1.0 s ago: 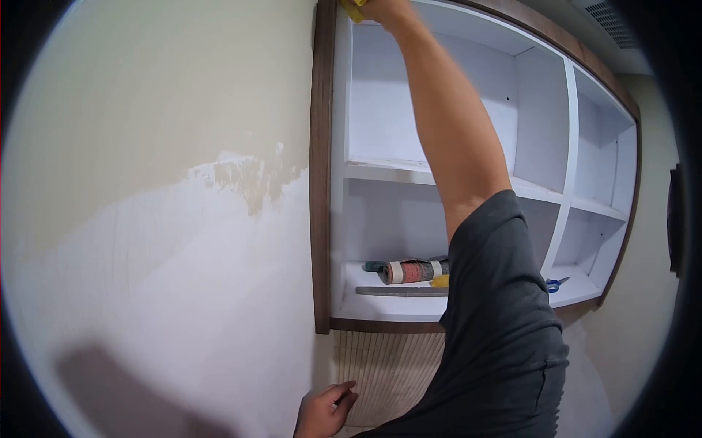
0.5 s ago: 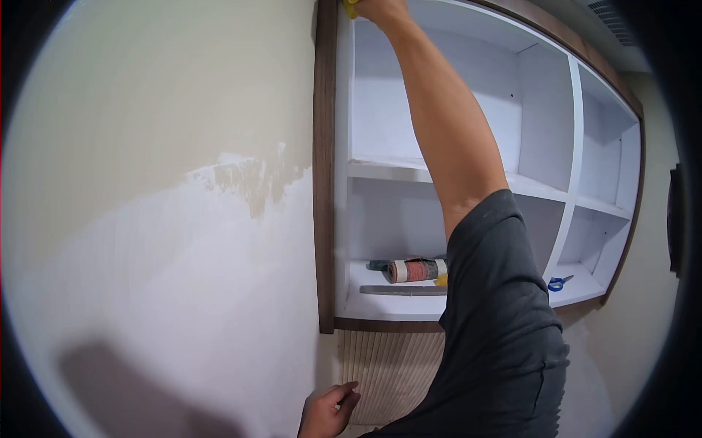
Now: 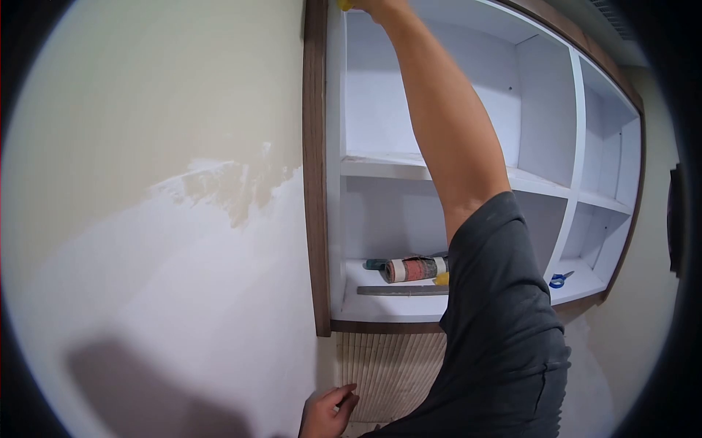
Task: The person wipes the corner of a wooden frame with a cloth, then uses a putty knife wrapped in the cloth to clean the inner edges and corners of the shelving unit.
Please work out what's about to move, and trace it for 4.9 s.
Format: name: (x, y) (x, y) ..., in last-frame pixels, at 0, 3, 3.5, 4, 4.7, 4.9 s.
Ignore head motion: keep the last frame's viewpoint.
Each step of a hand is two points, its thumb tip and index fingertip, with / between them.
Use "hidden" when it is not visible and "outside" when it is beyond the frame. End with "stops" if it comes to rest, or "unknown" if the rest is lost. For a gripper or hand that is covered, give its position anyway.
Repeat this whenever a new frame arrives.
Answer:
yellow cloth: (344, 4) hidden (322, 24) (328, 19) (346, 38) (344, 21)

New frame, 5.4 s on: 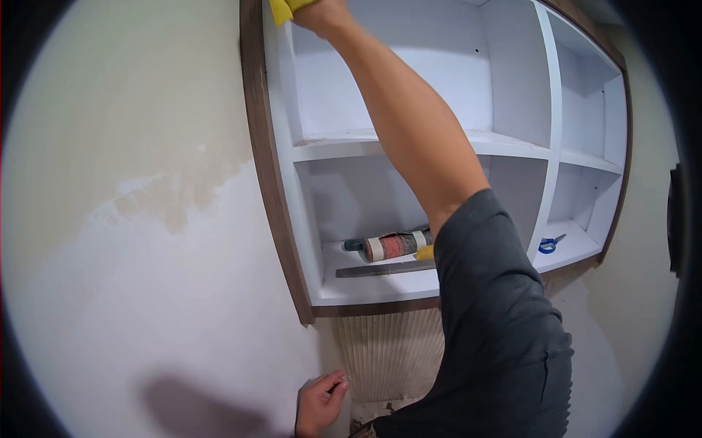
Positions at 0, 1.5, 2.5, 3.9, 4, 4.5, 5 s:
yellow cloth: (285, 10) (301, 56) (284, 106) (295, 34) (283, 18) (288, 20) (306, 102)
dark metal putty knife: hidden (303, 31) (296, 70) (286, 13) (288, 17) (295, 40) (304, 64)
right hand: outside/(279, 2) (275, 65)/(290, 62) (265, 86)/(275, 78) (263, 20)/(285, 24) (265, 6)/(282, 10) (268, 16)/(283, 16) (283, 94)/(295, 86)

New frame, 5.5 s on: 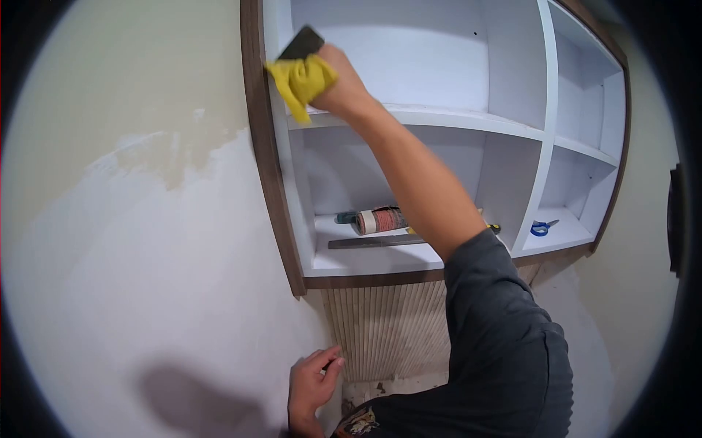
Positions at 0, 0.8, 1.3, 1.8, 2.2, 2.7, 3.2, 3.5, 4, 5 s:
yellow cloth: (301, 82) (394, 81) (400, 90) (399, 89) (404, 85) (405, 81) (299, 54) (300, 101) (300, 69) (294, 93)
dark metal putty knife: (303, 45) (399, 44) (408, 53) (408, 53) (416, 49) (415, 50) (307, 23) (299, 65) (303, 36) (296, 54)
left hand: (339, 361)/(337, 349) (323, 91)/(313, 62) (307, 10)/outside outside (296, 45)/outside (338, 268)/(324, 262) (355, 356)/(350, 356) (339, 380)/(336, 381) (330, 386)/(329, 386) (331, 386)/(331, 387)
right hand: (281, 79)/(297, 74) (384, 78)/(391, 75) (390, 90)/(400, 83) (391, 91)/(401, 80) (396, 85)/(404, 80) (400, 78)/(405, 75) (284, 61)/(296, 57) (284, 92)/(298, 86) (284, 77)/(298, 73) (282, 87)/(293, 78)

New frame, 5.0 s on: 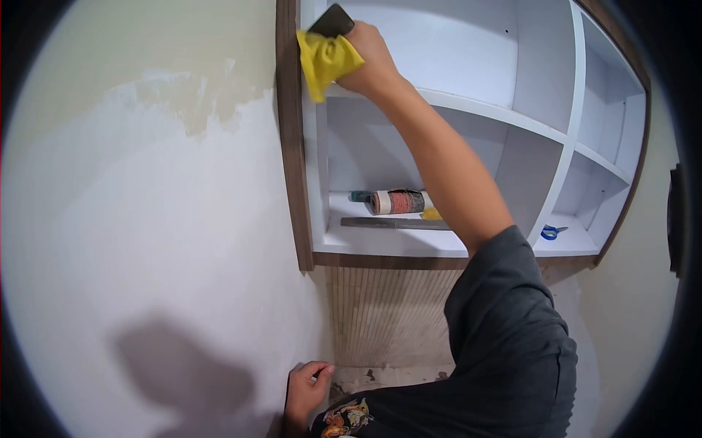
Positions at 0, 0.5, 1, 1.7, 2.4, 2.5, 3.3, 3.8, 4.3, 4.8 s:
yellow cloth: (326, 60) (342, 103) (323, 99) (317, 152) (333, 60) (328, 33) (340, 34) (329, 10) outside outside
dark metal putty knife: (332, 22) (328, 67) (328, 62) (321, 121) (337, 23) (340, 3) (348, 3) outside hidden hidden
right hand: (315, 53)/(327, 46) (335, 93)/(344, 82) (315, 97)/(326, 88) (313, 137)/(322, 131) (317, 62)/(336, 59) (313, 43)/(332, 40) (321, 40)/(336, 36) (313, 21)/(330, 19) outside outside

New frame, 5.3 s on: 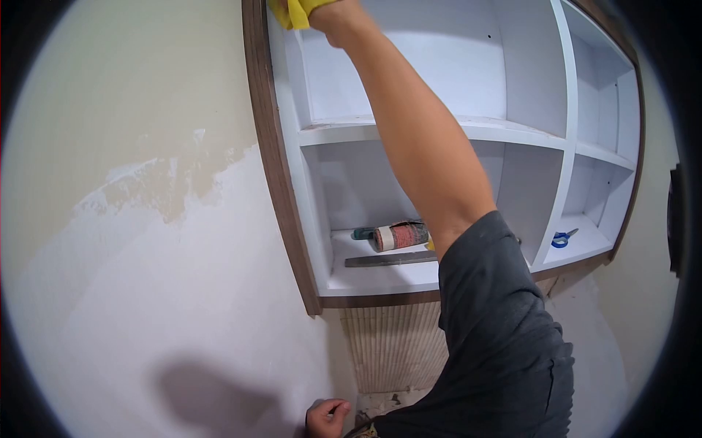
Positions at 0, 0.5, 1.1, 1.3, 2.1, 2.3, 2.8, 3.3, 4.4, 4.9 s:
yellow cloth: (294, 11) (316, 79) (411, 91) (430, 88) (444, 76) (445, 77) (441, 88) (438, 84) (470, 93) (446, 113)
dark metal putty knife: hidden (324, 44) (414, 56) (433, 58) (445, 55) (442, 55) (431, 56) (440, 52) (464, 56) (448, 75)
left hand: (343, 405)/(343, 406) (343, 403)/(343, 405) (352, 291)/(310, 245) (324, 113)/(273, 76) (333, 92)/(292, 64) (384, 84)/(370, 67) (378, 70)/(378, 79) (382, 74)/(384, 82) (428, 56)/(408, 25) (398, 65)/(378, 36)
right hand: (283, 1)/(289, 5) (294, 81)/(307, 80) (391, 88)/(401, 85) (397, 78)/(410, 88) (412, 66)/(415, 67) (414, 68)/(412, 66) (409, 73)/(406, 76) (418, 55)/(408, 54) (455, 71)/(436, 60) (450, 98)/(421, 86)

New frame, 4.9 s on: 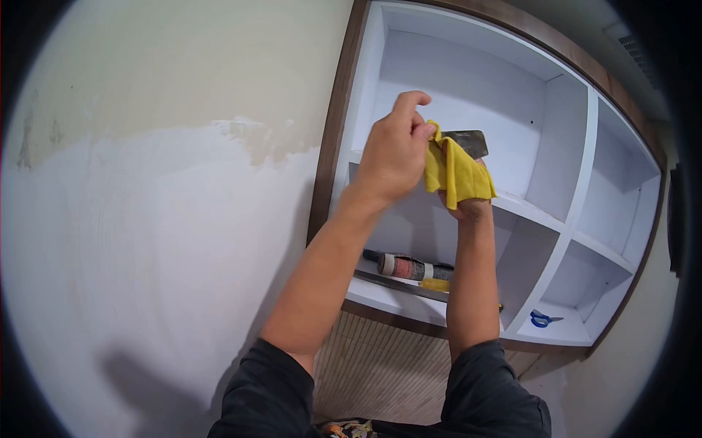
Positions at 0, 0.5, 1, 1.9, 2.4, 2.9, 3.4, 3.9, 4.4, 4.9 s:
yellow cloth: (455, 170) (451, 225) (450, 200) (485, 141) (399, 92) (388, 89) (385, 90) (379, 95) (423, 139) (430, 140)
dark metal putty knife: (467, 143) (460, 157) (452, 173) (490, 120) (399, 70) (392, 65) (391, 67) (386, 70) (428, 109) (430, 117)
left hand: (430, 127)/(424, 104) (471, 165)/(477, 143) (425, 157)/(422, 131) (361, 122)/(349, 76) (343, 250)/(338, 227) (329, 327)/(331, 306) (323, 332)/(327, 311) (322, 329)/(328, 309) (347, 124)/(353, 94) (337, 203)/(334, 182)
right hand: (464, 161)/(446, 146) (426, 238)/(365, 186) (431, 175)/(421, 167) (457, 118)/(456, 125) (369, 81)/(375, 90) (361, 81)/(366, 86) (362, 85)/(368, 91) (359, 91)/(365, 95) (404, 129)/(407, 132) (414, 126)/(415, 135)

